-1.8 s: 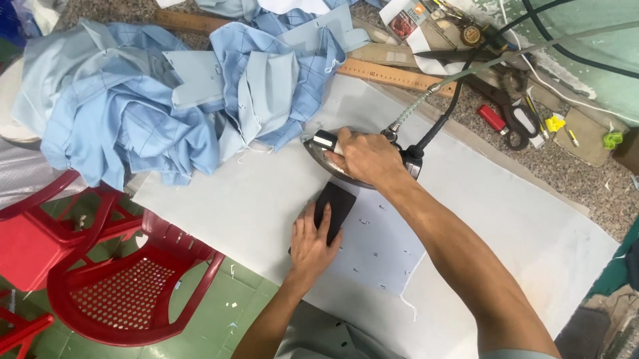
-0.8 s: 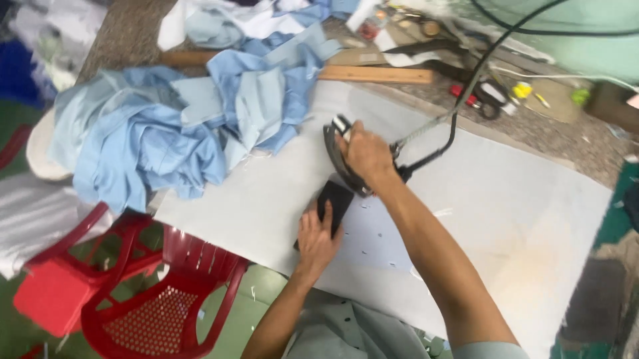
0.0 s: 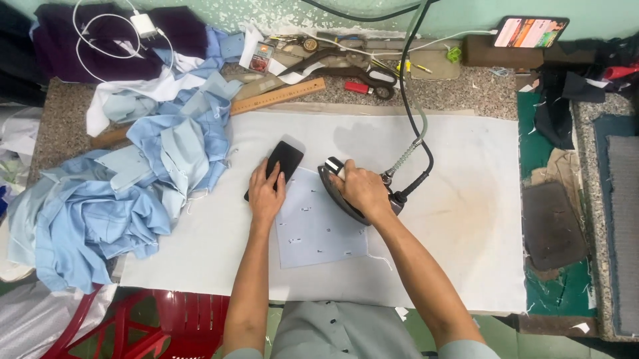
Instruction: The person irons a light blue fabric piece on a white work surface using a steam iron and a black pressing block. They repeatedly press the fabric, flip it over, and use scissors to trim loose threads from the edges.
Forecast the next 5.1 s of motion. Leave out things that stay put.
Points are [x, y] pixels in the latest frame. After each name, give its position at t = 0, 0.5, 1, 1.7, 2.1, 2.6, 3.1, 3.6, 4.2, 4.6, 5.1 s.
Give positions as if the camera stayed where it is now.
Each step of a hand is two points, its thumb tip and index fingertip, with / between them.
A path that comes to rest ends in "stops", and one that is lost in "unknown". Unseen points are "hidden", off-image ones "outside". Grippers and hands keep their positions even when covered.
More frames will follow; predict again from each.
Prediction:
steam iron: [354, 192] [355, 193] [352, 193] [341, 194] [292, 167] [297, 174] [361, 226] [370, 230] [368, 241] stops
black pressing block: [278, 168] [278, 167] [277, 168] [233, 190] [219, 201] [237, 219] [286, 177] stops
left hand: [282, 172]/[280, 163] [281, 173]/[279, 163] [281, 174]/[278, 162] [246, 198]/[231, 181] [232, 206]/[214, 194] [251, 223]/[232, 211] [294, 189]/[287, 169] stops
right hand: [332, 178]/[348, 179] [332, 178]/[349, 179] [329, 179]/[347, 179] [317, 185]/[335, 180] [265, 164]/[282, 156] [273, 158]/[287, 155] [351, 202]/[368, 210] [366, 204]/[381, 217] [367, 216]/[379, 228] [367, 213]/[379, 226] [367, 211]/[379, 223]

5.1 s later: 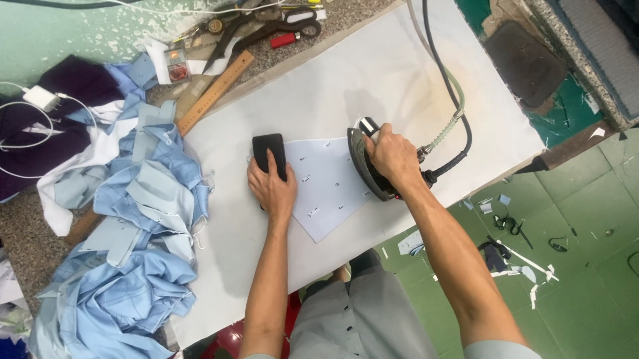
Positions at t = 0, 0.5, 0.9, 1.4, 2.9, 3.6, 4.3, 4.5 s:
steam iron: [379, 164] [380, 162] [359, 161] [374, 155] [431, 86] stops
black pressing block: [270, 164] [276, 162] [272, 157] [272, 160] [321, 69] stops
large dark scissors: [276, 28] [276, 28] [276, 28] [276, 28] [278, 34] [370, 136] [404, 250] [401, 246]
left hand: [287, 166]/[269, 150] [291, 165]/[271, 151] [288, 164]/[268, 151] [288, 162]/[268, 152] [281, 175]/[255, 174] [281, 181]/[255, 178] [285, 182]/[257, 177] [287, 181]/[257, 176]
right hand: [365, 138]/[382, 143] [362, 142]/[378, 144] [338, 150]/[353, 147] [354, 140]/[369, 140] [305, 34]/[295, 23] [370, 162]/[371, 148] [414, 266]/[397, 272] [408, 263]/[393, 266]

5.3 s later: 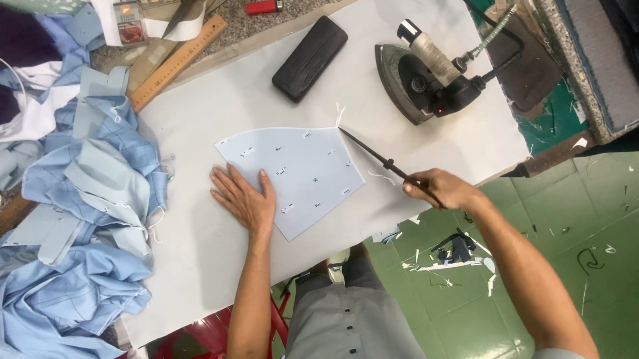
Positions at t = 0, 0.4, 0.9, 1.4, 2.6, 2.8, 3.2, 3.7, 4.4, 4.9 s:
large dark scissors: [395, 170] [390, 157] [391, 155] [394, 154] [288, 73] stops
light blue patterned fabric piece: [297, 177] [297, 177] [297, 177] [297, 177] [300, 171] [302, 171] [315, 148] [290, 191] outside [246, 327]
left hand: [263, 172]/[228, 165] [263, 171]/[227, 164] [265, 172]/[229, 165] [267, 167]/[229, 165] [289, 220]/[286, 223] [289, 221]/[288, 223] [365, 180]/[341, 174] [282, 251]/[284, 254] outside outside/[275, 356]
right hand: [397, 186]/[405, 187] [401, 182]/[411, 172] [399, 185]/[407, 173] [400, 176]/[407, 171] [366, 179]/[360, 160] [412, 231]/[403, 214] [399, 211]/[397, 203] [302, 266]/[284, 249] outside [265, 339]/[251, 339]

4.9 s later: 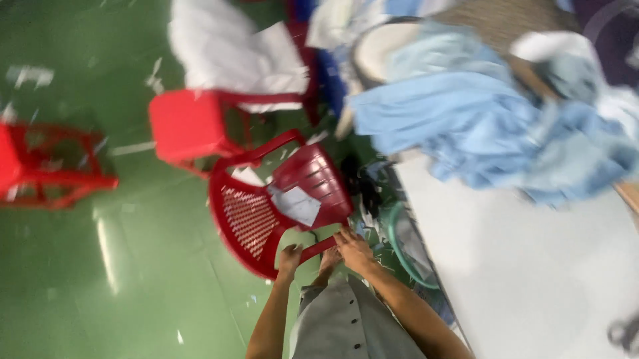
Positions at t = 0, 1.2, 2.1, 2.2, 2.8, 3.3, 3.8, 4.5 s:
pale blue sleeve piece: [561, 162] [561, 162] [561, 155] [544, 169] [543, 244] outside outside [583, 307]
left hand: [303, 241]/[295, 243] [526, 291]/[522, 257] [517, 283]/[519, 252] [505, 271]/[502, 236] [525, 278]/[537, 274] outside [599, 260]/[608, 264] [495, 300]/[524, 294]
right hand: [336, 247]/[333, 232] outside [549, 168]/[554, 167] [535, 205]/[533, 198] [620, 304]/outside outside outside outside

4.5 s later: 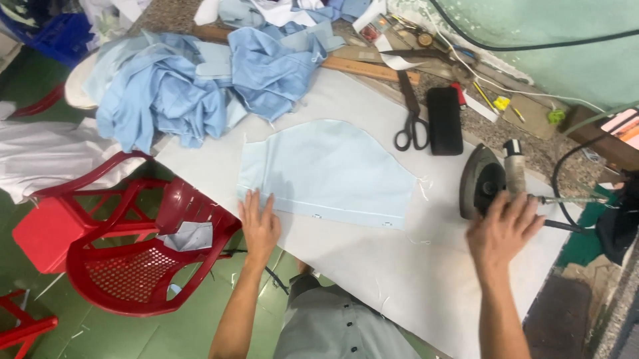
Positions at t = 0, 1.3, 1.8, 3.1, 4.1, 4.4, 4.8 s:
steam iron: [493, 184] [489, 257] [433, 238] [493, 249] [496, 248] stops
pale blue sleeve piece: [327, 175] [342, 188] [333, 190] [333, 190] [335, 183] [337, 182] [330, 179]
left hand: [269, 213]/[271, 195] [420, 281]/[411, 244] [325, 219]/[301, 197] [399, 244]/[402, 214] [288, 173]/[284, 145] [290, 187]/[285, 156] [378, 280]/[390, 249]
right hand: [487, 215]/[506, 194] [481, 246]/[504, 230] [426, 235]/[440, 216] [508, 225]/[523, 239] [363, 247]/[390, 240] [401, 265]/[417, 251] [503, 275]/[518, 264]

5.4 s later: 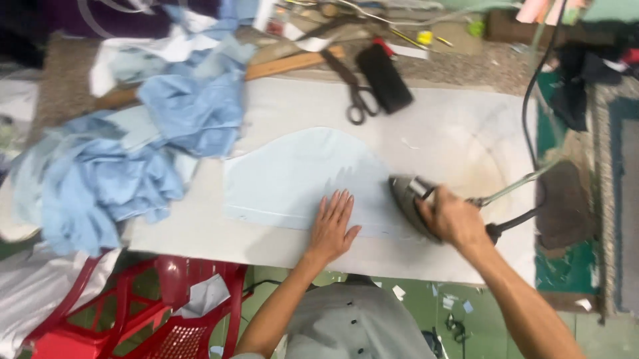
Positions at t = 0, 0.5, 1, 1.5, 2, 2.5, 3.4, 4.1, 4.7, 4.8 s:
steam iron: [424, 207] [241, 216] [206, 202] [340, 217] [405, 201] [403, 197] [398, 199] [343, 219] [315, 225] [286, 223]
black pressing block: [384, 78] [384, 78] [384, 78] [384, 78] [384, 78] [379, 81] [310, 176] [268, 210] [218, 208] [178, 225]
crumpled blue fabric piece: [195, 108] [195, 108] [195, 108] [195, 108] [195, 108] [195, 108] [195, 108] [166, 92] [165, 99] [165, 99]
left hand: [360, 226]/[355, 197] [196, 214]/[178, 197] [167, 234]/[165, 220] [278, 208]/[264, 183] [280, 200]/[268, 177] [367, 112]/[388, 88] [320, 195]/[320, 168] [207, 148]/[193, 129] [232, 226]/[214, 206] [195, 243]/[171, 231]
right hand: [418, 210]/[437, 207] [214, 224]/[237, 213] [170, 215]/[195, 203] [313, 210]/[333, 211] [396, 181]/[411, 185] [395, 180]/[410, 185] [389, 183]/[406, 187] [330, 216]/[343, 205] [299, 232]/[313, 219] [267, 231]/[281, 215]

